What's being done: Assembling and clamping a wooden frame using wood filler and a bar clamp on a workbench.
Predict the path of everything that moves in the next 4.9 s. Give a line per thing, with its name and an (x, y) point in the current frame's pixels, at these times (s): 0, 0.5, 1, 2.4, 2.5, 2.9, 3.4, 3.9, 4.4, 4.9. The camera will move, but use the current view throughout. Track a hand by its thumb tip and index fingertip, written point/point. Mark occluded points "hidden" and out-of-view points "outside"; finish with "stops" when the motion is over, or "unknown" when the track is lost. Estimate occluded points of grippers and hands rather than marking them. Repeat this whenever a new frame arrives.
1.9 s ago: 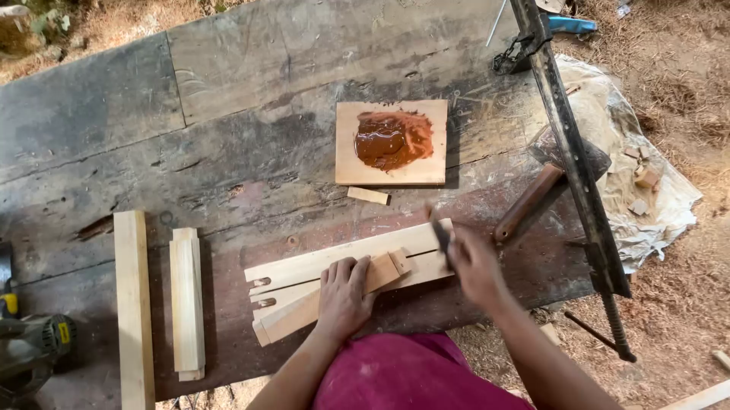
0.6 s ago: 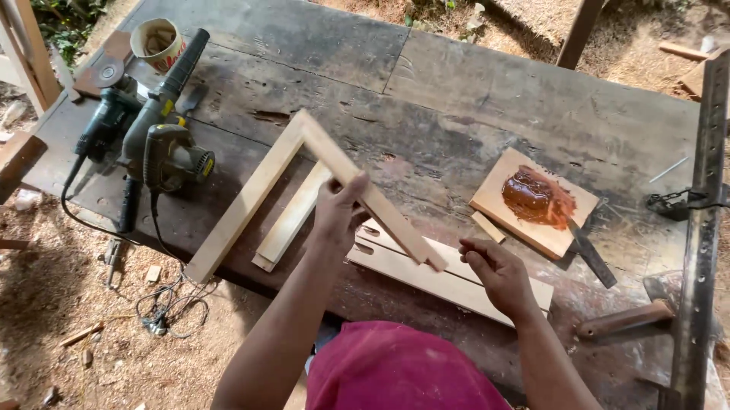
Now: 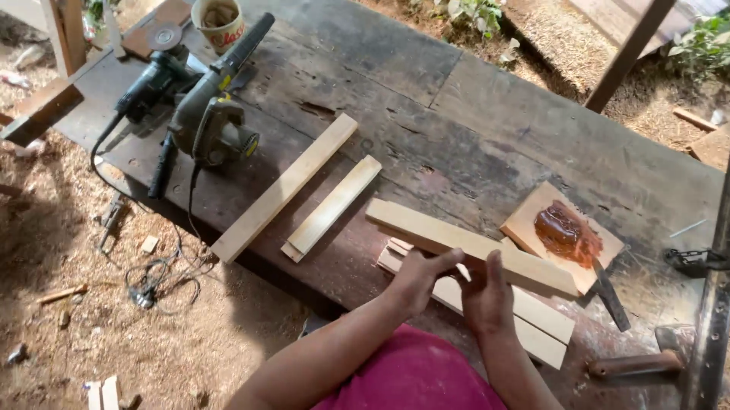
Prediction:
wooden rail with tenon ends: (471, 247) (504, 256) (512, 256) (459, 202) (462, 202) (464, 208) (434, 203) (434, 206) (432, 204) (428, 209)
long mortised wooden piece: (525, 305) (525, 305) (525, 305) (446, 269) (447, 269) (446, 266) (429, 251) (503, 255) (490, 250) (421, 232)
long mortised wooden piece: (462, 298) (465, 301) (444, 309) (444, 316) (444, 316) (444, 316) (444, 316) (444, 316) (444, 316) (464, 326)
left hand: (459, 251)/(459, 252) (426, 302)/(441, 280) (409, 299)/(422, 281) (429, 231)/(434, 228) (438, 230)/(438, 227) (424, 234)/(441, 223) (409, 232)/(423, 224) (412, 224)/(432, 215) (399, 222)/(420, 177) (348, 241)/(356, 219)
right hand: (499, 259)/(476, 245) (512, 254)/(519, 241) (510, 249)/(519, 238) (437, 229)/(445, 221) (438, 229)/(447, 219) (443, 227)/(450, 221) (419, 223)/(429, 217) (424, 211)/(436, 192) (420, 221)/(434, 205) (416, 220)/(421, 207)

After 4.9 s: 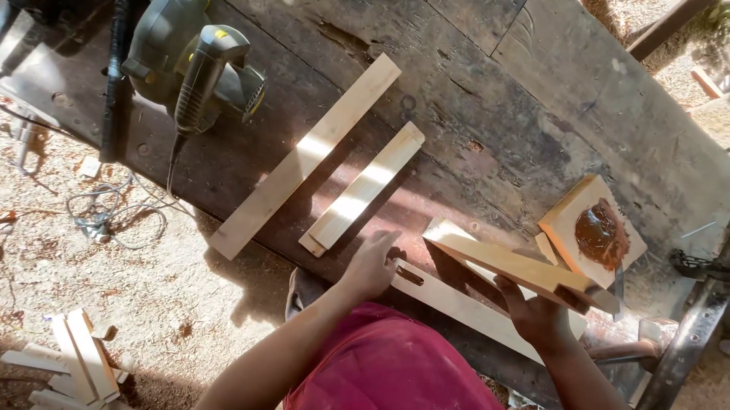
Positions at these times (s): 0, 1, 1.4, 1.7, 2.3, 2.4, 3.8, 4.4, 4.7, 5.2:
wooden rail with tenon ends: (519, 268) (472, 229) (433, 257) (450, 313) (504, 312) (493, 326) (478, 304) (480, 302) (485, 281) (489, 257)
long mortised wooden piece: (490, 277) (507, 276) (525, 283) (590, 292) (652, 342) (628, 351) (600, 383) (592, 370) (611, 342) (635, 307)
long mortised wooden piece: (468, 311) (480, 322) stops
left hand: (389, 263)/(397, 230) (398, 286)/(405, 244) (454, 273)/(470, 273) (474, 336)/(475, 292) (465, 319)/(478, 285) (463, 326)/(480, 296) (438, 298)/(451, 284) (446, 305)/(454, 281) (388, 298)/(394, 260) (462, 345)/(479, 335)
right hand: (499, 277)/(509, 262) (493, 290)/(503, 265) (496, 287)/(520, 258) (536, 293)/(579, 248) outside/(694, 350) outside/(675, 367) outside/(634, 394) outside/(621, 387) unknown

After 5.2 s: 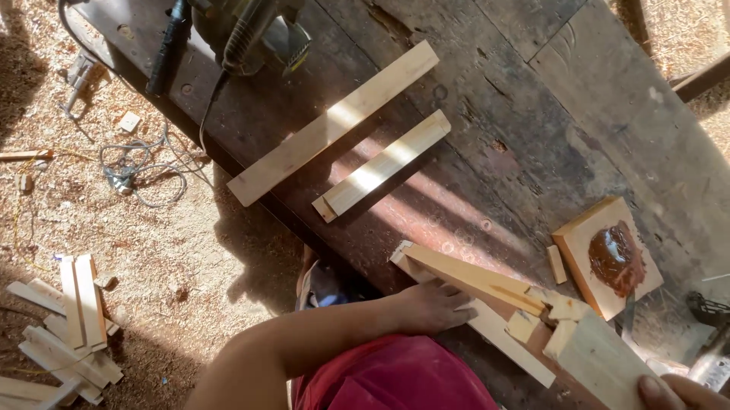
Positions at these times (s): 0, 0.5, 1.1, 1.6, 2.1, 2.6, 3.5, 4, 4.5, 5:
wooden rail with tenon ends: (493, 232) (500, 216) (468, 201) (503, 157) (414, 201) (410, 204) (416, 197) (413, 201) (406, 197) (403, 201)
long mortised wooden piece: (651, 307) (674, 276) (630, 237) (653, 319) (448, 331) (428, 318) (426, 319) (420, 325) (408, 322) (412, 324)
long mortised wooden piece: (479, 317) (456, 315) (444, 317) (515, 222) (502, 227) (501, 228) (510, 225) (517, 229) (510, 227) (512, 234)
left hand: (454, 326)/(472, 318) (451, 315)/(458, 307) (430, 314)/(443, 303) (520, 210)/(529, 201) (358, 273)/(364, 261) (353, 276)/(376, 266) (382, 289)/(409, 282) (384, 289)/(392, 279) (384, 290)/(385, 286) (383, 295)/(383, 284)

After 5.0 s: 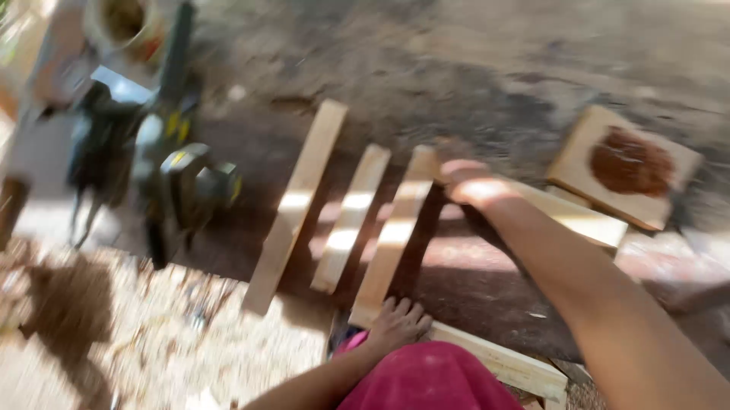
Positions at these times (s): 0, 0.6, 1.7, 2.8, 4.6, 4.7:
wooden rail with tenon ends: (394, 239) (411, 219) (390, 234) (386, 238) (577, 315) (533, 292)
long mortised wooden piece: (462, 351) (440, 323) (420, 324) (437, 347) (495, 208) (480, 202)
long mortised wooden piece: (525, 199) (550, 195) (520, 192) (507, 201) hidden (433, 330)
left hand: (423, 333)/(419, 322) (421, 317)/(430, 302) (396, 213)/(397, 174) (404, 342)/(403, 334) (539, 234)/(578, 206) (526, 216)/(566, 197)
right hand: (450, 189)/(447, 176) (474, 182)/(474, 159) (467, 188)/(471, 156) (459, 202)/(470, 171) unknown

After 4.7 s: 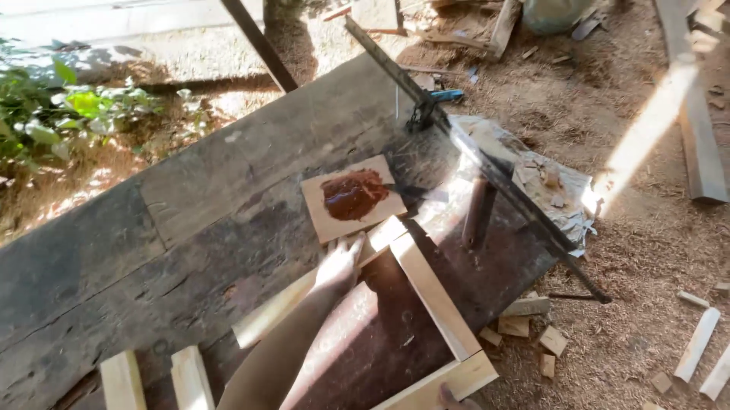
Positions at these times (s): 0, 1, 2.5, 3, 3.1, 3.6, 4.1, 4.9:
wooden rail with tenon ends: (435, 295) (400, 276) (413, 256) (410, 267) (396, 271) stops
long mortised wooden piece: (319, 282) (291, 257) (324, 224) (320, 228) (315, 238) stops
long mortised wooden piece: (428, 392) (379, 386) (375, 364) (380, 374) (363, 393) (354, 401) (352, 406) outside
short pale wooden rail with tenons: (193, 382) (193, 382) (193, 382) outside outside (254, 360) (247, 358) (248, 359)
left hand: (355, 262)/(362, 229) (317, 259)/(307, 225) (302, 307)/(280, 285) outside/(219, 407) outside/(217, 398) (252, 371)/(258, 362) (246, 363)/(251, 358) (250, 378)/(262, 363)
right hand: (444, 380)/(440, 383) (415, 296)/(429, 275) (402, 252)/(410, 246) (376, 259)/(390, 220) (346, 303)/(346, 271) (347, 381)/(345, 355) outside/(325, 382) (262, 329)/(258, 335)

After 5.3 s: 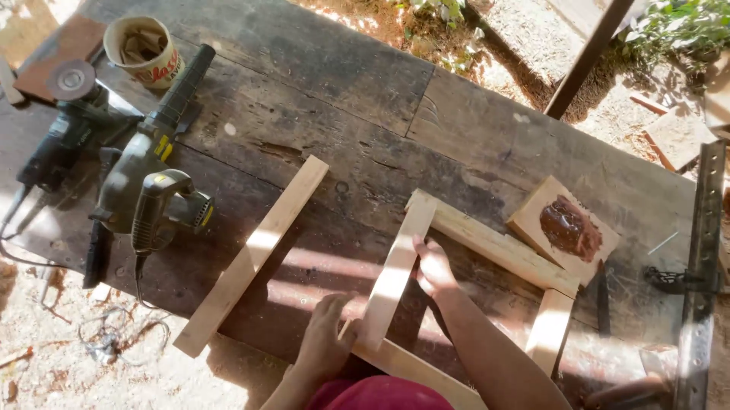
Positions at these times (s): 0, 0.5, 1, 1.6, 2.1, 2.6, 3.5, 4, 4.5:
long mortised wooden piece: (496, 247) (496, 247) (496, 247) (496, 247) (470, 233) (479, 237) (471, 233) (501, 238) (518, 239)
long mortised wooden piece: (422, 372) (420, 363) (420, 364) (427, 366) (420, 363) (418, 363) (402, 344) (437, 365) (437, 365)
short pale wooden rail with tenons: (397, 271) (389, 263) (393, 260) (397, 258) (391, 259) (392, 261) (393, 248) (399, 255) (399, 255)
long plain wooden plank: (253, 255) (253, 255) (253, 255) (253, 255) (253, 255) (253, 255) (253, 255) (269, 237) (348, 244)
left hand: (359, 324)/(352, 293) (355, 340)/(338, 310) (351, 329)/(340, 310) (350, 327)/(339, 308) (342, 342)/(332, 312) (343, 333)/(331, 309) (366, 320)/(339, 308) (274, 258)/(254, 245) (355, 276)/(329, 250)
right hand: (416, 233)/(407, 235) (408, 232)/(401, 234) (408, 229)/(401, 230) (406, 227)/(402, 229) (421, 177)/(428, 168) (430, 209)/(398, 176) (413, 211)/(389, 187) (456, 309)/(468, 279) (463, 223)/(480, 186)

